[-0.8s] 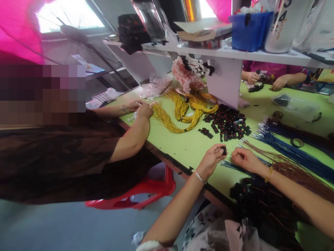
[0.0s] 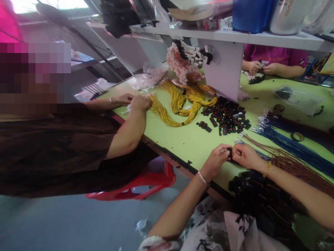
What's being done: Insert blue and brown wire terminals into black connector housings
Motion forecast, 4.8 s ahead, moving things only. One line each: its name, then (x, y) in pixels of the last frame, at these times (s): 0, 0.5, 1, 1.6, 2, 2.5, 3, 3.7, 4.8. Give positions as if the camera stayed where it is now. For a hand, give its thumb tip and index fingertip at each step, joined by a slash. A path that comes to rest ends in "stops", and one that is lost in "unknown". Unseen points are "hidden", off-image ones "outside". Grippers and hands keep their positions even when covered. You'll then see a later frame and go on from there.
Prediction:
black connector housing: (230, 153) (229, 154) (230, 151) (236, 149) stops
brown wire with terminal: hidden hidden (284, 158) (278, 166) (278, 167) (278, 168) (278, 168) hidden hidden
brown wire with terminal: hidden hidden hidden hidden hidden hidden hidden (287, 158) (280, 166)
left hand: (231, 152)/(231, 148) (231, 153)/(230, 150) (233, 150)/(232, 147) (236, 148)/(237, 144) (237, 149)/(237, 144) (239, 150)/(238, 145) stops
right hand: (234, 155)/(237, 158) (236, 151)/(237, 155) (248, 142)/(247, 143) (243, 149)/(245, 153) (242, 151)/(245, 155) (241, 150)/(244, 154) (242, 152)/(243, 155) (248, 138)/(248, 139) (244, 150)/(246, 151)

